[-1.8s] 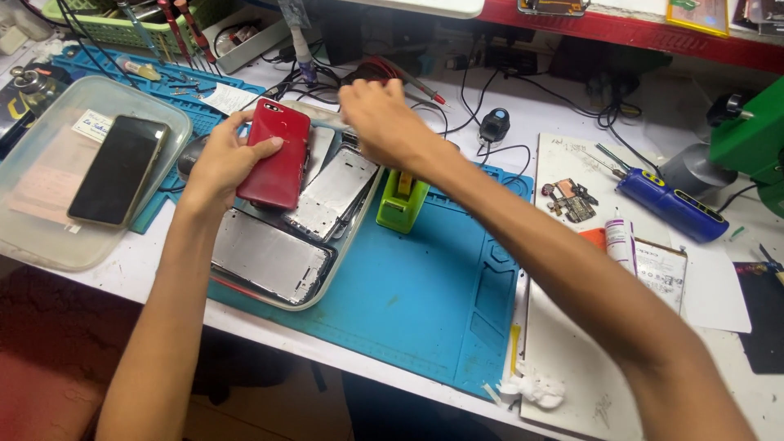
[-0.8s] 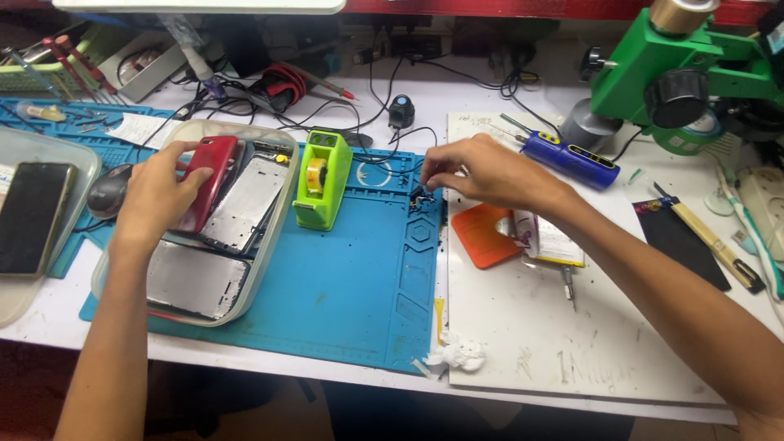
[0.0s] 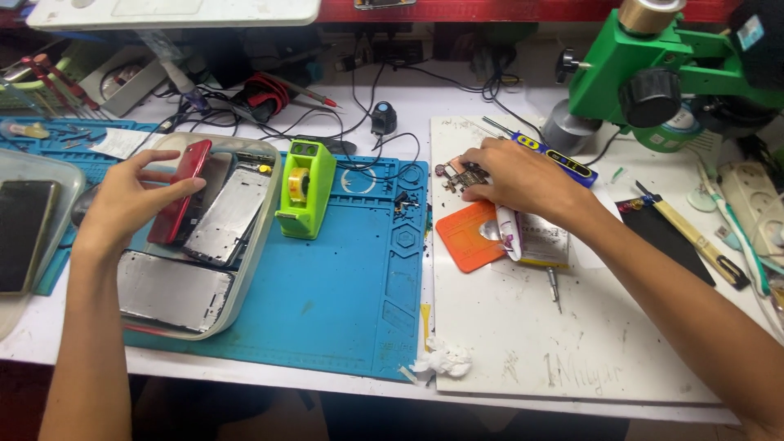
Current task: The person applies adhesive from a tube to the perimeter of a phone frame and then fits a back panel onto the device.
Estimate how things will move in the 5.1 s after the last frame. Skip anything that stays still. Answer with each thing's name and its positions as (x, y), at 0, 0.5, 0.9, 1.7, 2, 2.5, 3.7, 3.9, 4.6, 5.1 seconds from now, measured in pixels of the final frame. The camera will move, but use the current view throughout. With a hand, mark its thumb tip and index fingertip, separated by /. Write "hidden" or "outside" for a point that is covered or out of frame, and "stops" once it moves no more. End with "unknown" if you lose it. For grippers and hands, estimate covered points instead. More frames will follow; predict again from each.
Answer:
red phone back housing: (181, 190) (152, 171) (175, 194) (181, 205) stops
phone circuit board: (464, 175) (459, 175) (459, 176) (455, 178) (453, 177) (444, 180) (295, 141) (229, 153) (221, 180) (205, 187)
left hand: (202, 181)/(184, 157) (100, 139)/(128, 144) (154, 169)/(165, 148) (278, 135)/(289, 116) (427, 188)/(435, 176) (435, 195)/(441, 189) (296, 162)/(292, 155) (225, 175)/(222, 165) (206, 168)/(224, 162) (381, 180)/(387, 172)
right hand: (466, 198)/(460, 166) (463, 198)/(461, 166) (457, 196)/(462, 168) (460, 193)/(458, 165) (458, 197)/(456, 166) (448, 202)/(455, 168) (297, 166)/(294, 141) (227, 181)/(223, 155) (251, 147)/(251, 138) (422, 174)/(414, 162)

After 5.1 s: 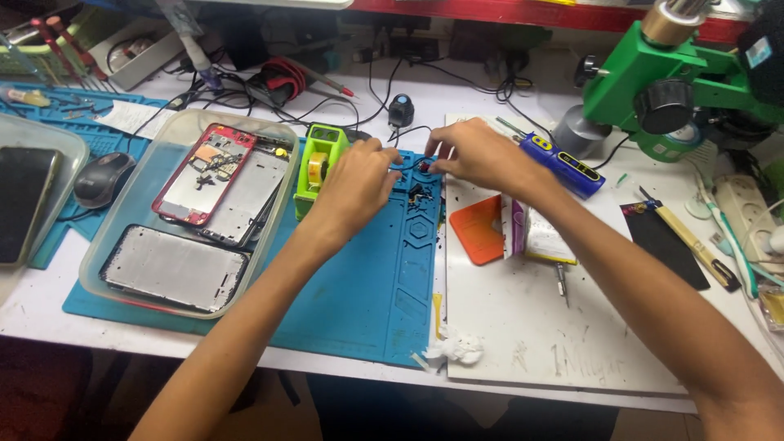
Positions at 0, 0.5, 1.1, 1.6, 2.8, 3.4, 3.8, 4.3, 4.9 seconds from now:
red phone back housing: (206, 175) (206, 175) (206, 175) (206, 175) (203, 184) (186, 188) (189, 183) (187, 178) (193, 177)
phone circuit board: (214, 164) (214, 164) (214, 164) (214, 164) (214, 164) (214, 164) (202, 166) (192, 166) (202, 169)
small red phone part: (425, 165) (425, 165) (425, 166) (430, 162) (204, 144) (192, 157) hidden hidden hidden
left hand: (394, 172)/(400, 165) (333, 149)/(335, 138) (368, 157)/(374, 147) (407, 184)/(411, 171) (236, 203)/(199, 161) (218, 208)/(191, 166) (203, 210)/(188, 164) (196, 201)/(183, 161) (215, 203)/(214, 180)
right hand: (434, 168)/(426, 157) (426, 152)/(426, 146) (434, 173)/(417, 150) (432, 171)/(413, 152) (234, 148)/(222, 142) (212, 167)/(216, 164) (260, 200)/(240, 195) (258, 180)/(218, 184) (259, 165)/(237, 170)

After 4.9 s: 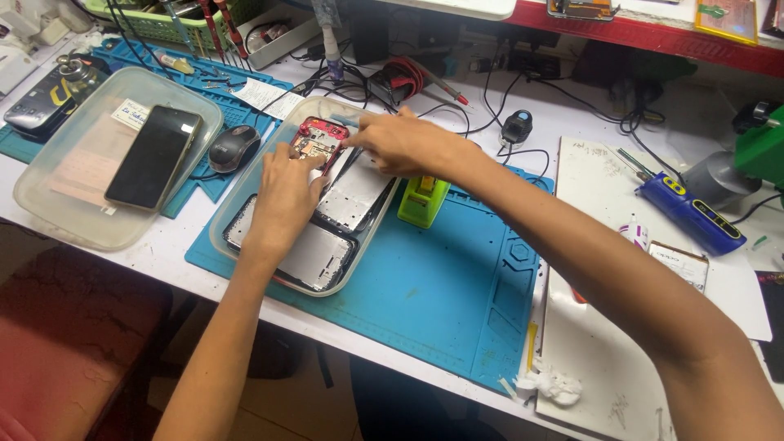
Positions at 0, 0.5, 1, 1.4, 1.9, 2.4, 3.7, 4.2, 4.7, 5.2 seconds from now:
red phone back housing: (312, 153) (299, 173) (325, 155) (317, 156) (291, 189) stops
phone circuit board: (316, 147) (306, 163) (314, 156) (320, 151) (296, 176) stops
white and purple glue tube: (635, 235) (635, 235) (635, 235) (635, 235) (644, 291) (622, 257) (524, 165) (543, 194) (610, 266) (609, 270)
small black glue cap: hidden hidden hidden hidden hidden hidden hidden hidden (705, 254) (686, 266)
left hand: (318, 180)/(321, 159) (398, 164)/(396, 139) (316, 168)/(329, 162) (311, 187)/(328, 159) (635, 280)/(572, 259) (594, 276)/(585, 242) (514, 153)/(522, 136) (527, 173)/(534, 173) (589, 283)/(580, 267) (591, 279)/(586, 273)
right hand: (367, 152)/(344, 153) (542, 173)/(517, 156) (701, 250)/(670, 234) (671, 275)/(644, 251) (694, 255)/(672, 239) (726, 248)/(716, 233) (488, 245)/(477, 230) (583, 269)/(578, 256) (713, 256)/(698, 237) (699, 273)/(685, 255)

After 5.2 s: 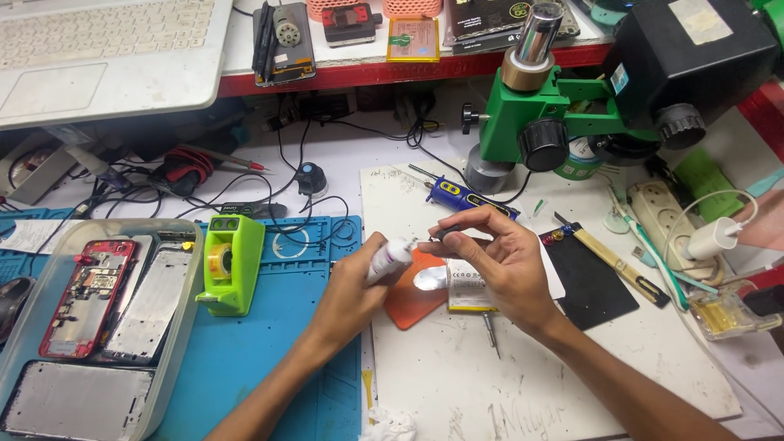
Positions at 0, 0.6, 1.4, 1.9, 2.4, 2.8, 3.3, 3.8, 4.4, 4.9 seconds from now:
white and purple glue tube: (387, 261) (358, 239) (384, 261) (345, 240) (362, 248) (387, 262) (385, 263) (385, 264) (385, 262) (380, 257)
small black glue cap: (441, 234) (415, 252) (436, 237) (442, 230) (448, 222) (442, 235) (435, 241) (434, 242) (433, 240) (437, 233)
left hand: (403, 267)/(399, 263) (385, 256)/(387, 253) (380, 272)/(382, 263) (339, 256)/(337, 248) (366, 254)/(366, 250) (388, 271)/(384, 267) (392, 270)/(385, 262) (392, 272)/(385, 262) (392, 270)/(385, 264) (381, 262)/(374, 264)
right hand: (448, 237)/(440, 224) (419, 261)/(412, 246) (444, 236)/(442, 231) (452, 228)/(450, 218) (457, 216)/(447, 217) (448, 231)/(445, 227) (442, 238)/(439, 232) (440, 242)/(437, 235) (439, 240)/(435, 234) (444, 231)/(442, 222)

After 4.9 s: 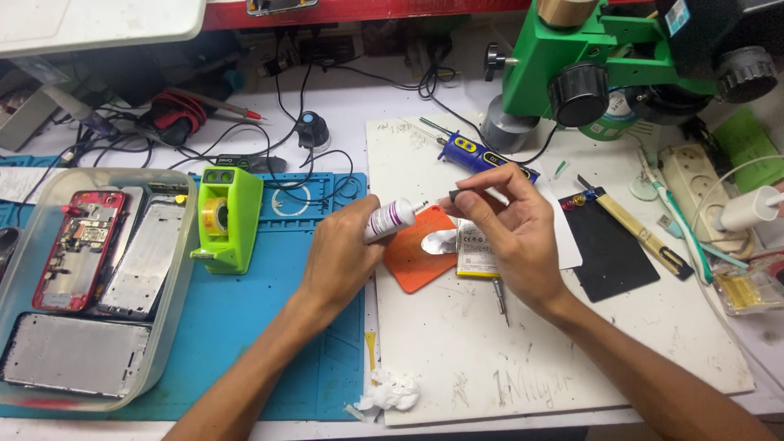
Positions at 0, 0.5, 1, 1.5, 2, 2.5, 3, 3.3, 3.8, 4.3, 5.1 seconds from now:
white and purple glue tube: (388, 220) (360, 186) (363, 174) (396, 205) (402, 219) (406, 213) (404, 231) (420, 228) (399, 225) (397, 230) (383, 237)
small black glue cap: (456, 196) (445, 209) (435, 221) (425, 232) stops
crumpled white tissue: (390, 391) (390, 391) (390, 277) (425, 187) (424, 203) (445, 210) (435, 210) (449, 204) (430, 197) (429, 209) (419, 218)
left hand: (389, 227)/(381, 229) (368, 194)/(361, 191) (365, 186)/(361, 177) (388, 222)/(390, 210) (382, 235)/(386, 209) (400, 229)/(404, 203) (426, 247)/(422, 220) (421, 228)/(436, 246) (403, 209)/(420, 241) (420, 230)/(419, 228) (416, 230)/(414, 221)
right hand: (462, 194)/(461, 185) (417, 247)/(425, 240) (396, 283)/(384, 269) (442, 196)/(427, 179) (441, 210)/(434, 203) (451, 206)/(447, 203) (456, 211)/(452, 213) (463, 199)/(456, 206) (445, 202)/(434, 195) (446, 206)/(443, 207) (437, 216)/(433, 188)

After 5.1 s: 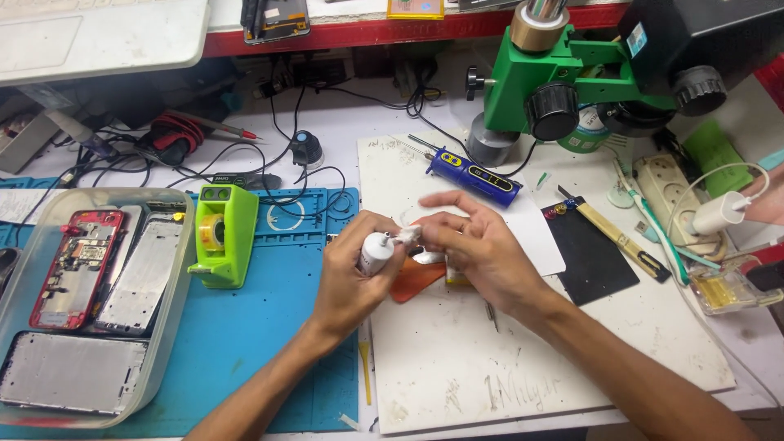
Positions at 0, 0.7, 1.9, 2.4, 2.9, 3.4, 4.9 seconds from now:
white and purple glue tube: (375, 254) (417, 287) (382, 250) (359, 225) (349, 218) (373, 237) (382, 251)
small black glue cap: (415, 248) (415, 248) (415, 248) (415, 248) (411, 241) (427, 212) (421, 230)
crumpled white tissue: (408, 234) (434, 243) (427, 241) (388, 212) (369, 194) stops
left hand: (407, 246)/(404, 237) (401, 277)/(423, 247) (415, 244)/(415, 243) (387, 222)/(382, 213) (379, 214)/(377, 213) (420, 254)/(408, 241) (407, 265)/(415, 242)
right hand: (426, 232)/(421, 205) (534, 175)/(459, 139) (530, 200)/(453, 145) (427, 224)/(408, 216) (411, 249)/(412, 239) (434, 219)/(426, 202) (434, 232)/(426, 224)

